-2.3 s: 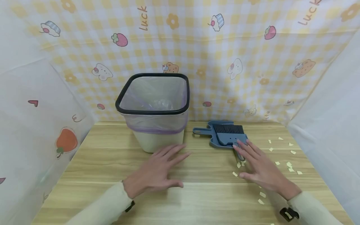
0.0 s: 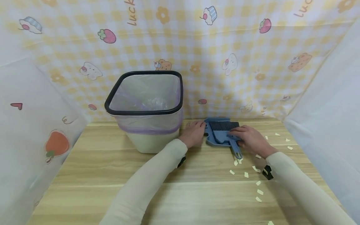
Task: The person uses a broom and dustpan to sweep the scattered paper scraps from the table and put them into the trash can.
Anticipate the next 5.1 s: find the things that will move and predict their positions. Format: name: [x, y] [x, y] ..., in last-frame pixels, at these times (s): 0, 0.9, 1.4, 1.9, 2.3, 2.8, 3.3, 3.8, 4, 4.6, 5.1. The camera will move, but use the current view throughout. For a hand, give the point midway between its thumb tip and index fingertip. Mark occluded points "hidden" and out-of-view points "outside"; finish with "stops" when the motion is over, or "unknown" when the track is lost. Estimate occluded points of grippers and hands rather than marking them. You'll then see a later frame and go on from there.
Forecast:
blue plastic dustpan: [217, 131] [217, 132] [216, 134] [217, 137] [216, 140] [213, 149] [205, 158] [195, 167] [192, 169] [190, 172] [190, 172]
blue hand brush with black bristles: [228, 134] [227, 135] [225, 137] [224, 140] [223, 143] [221, 152] [213, 161] [202, 170] [200, 171] [198, 174] [197, 174]
left hand: [203, 130] [202, 130] [202, 131] [201, 133] [199, 138] [196, 148] [186, 157] [176, 165] [173, 168] [172, 174] [174, 175]
right hand: [232, 138] [229, 141] [227, 147] [228, 150] [227, 155] [224, 166] [215, 175] [205, 184] [203, 187] [200, 191] [200, 191]

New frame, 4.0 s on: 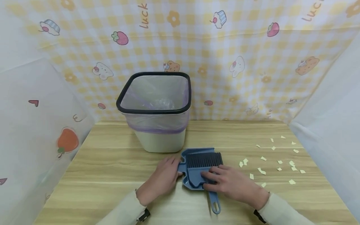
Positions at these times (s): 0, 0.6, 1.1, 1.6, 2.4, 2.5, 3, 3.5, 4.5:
blue hand brush with black bristles: [206, 171] [204, 174] [204, 174] [203, 175] [203, 172] [203, 171] [218, 153] [234, 155] [232, 160]
right hand: [208, 186] [206, 190] [205, 190] [202, 191] [200, 186] [203, 183] [218, 157] [233, 149] [232, 154]

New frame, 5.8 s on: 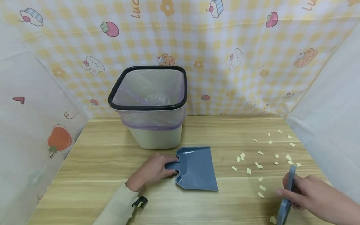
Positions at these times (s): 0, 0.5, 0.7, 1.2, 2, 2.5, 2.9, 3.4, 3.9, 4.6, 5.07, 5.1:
blue hand brush with black bristles: [285, 206] [269, 189] [264, 181] [257, 164] [266, 166] [263, 166] [262, 165] [255, 163] [238, 163] [222, 164] [211, 161] [210, 161]
bunch of pale yellow paper scraps: [249, 166] [249, 166] [249, 166] [244, 163] [245, 164] [245, 164] [245, 164] [244, 163] [230, 163] [214, 167] [202, 165] [201, 165]
right hand: [283, 194] [271, 180] [266, 172] [260, 156] [260, 157] [257, 158] [254, 157] [248, 155] [232, 156] [216, 156] [208, 154] [207, 153]

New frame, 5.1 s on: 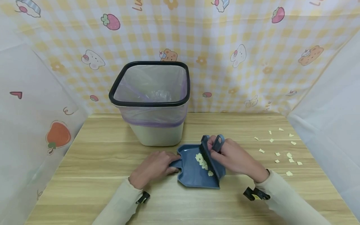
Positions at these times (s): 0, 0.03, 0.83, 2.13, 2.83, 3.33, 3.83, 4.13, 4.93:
blue hand brush with black bristles: [213, 159] [212, 159] [224, 155] [203, 158] [197, 158] [211, 157] [224, 158] [225, 159] [228, 158]
bunch of pale yellow paper scraps: [203, 163] [202, 162] [196, 163] [195, 163] [188, 164] stops
right hand: [210, 151] [209, 151] [224, 146] [198, 150] [194, 149] [209, 146] [223, 148] [224, 149] [227, 148]

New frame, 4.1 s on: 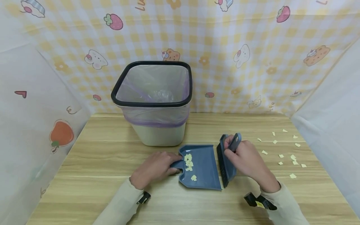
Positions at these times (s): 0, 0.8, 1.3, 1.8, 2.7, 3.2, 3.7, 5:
blue plastic dustpan: [198, 166] [198, 167] [198, 167] [199, 166] [198, 162] [199, 160] [199, 158] [205, 156]
blue hand brush with black bristles: [227, 160] [230, 159] [230, 160] [230, 160] [230, 160] [230, 160] [231, 160] [235, 158]
bunch of pale yellow paper scraps: [189, 164] [189, 164] [189, 164] [190, 163] [188, 160] [188, 158] [188, 155] [193, 152]
left hand: [178, 165] [178, 164] [178, 165] [178, 165] [175, 165] [175, 161] [175, 159] [177, 156]

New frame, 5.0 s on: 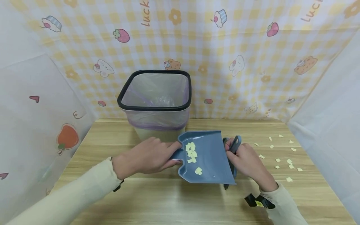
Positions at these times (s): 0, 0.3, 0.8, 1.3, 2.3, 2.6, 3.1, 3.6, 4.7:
blue plastic dustpan: [204, 157] [204, 155] [203, 152] [205, 134] [166, 86] [149, 78] [143, 78] [146, 76] [144, 80]
bunch of pale yellow paper scraps: [192, 154] [192, 151] [191, 147] [190, 131] [154, 88] [140, 82] [133, 80] [157, 98] [164, 105]
left hand: [177, 157] [176, 154] [175, 149] [172, 131] [135, 87] [124, 82] [120, 81] [124, 72] [118, 83]

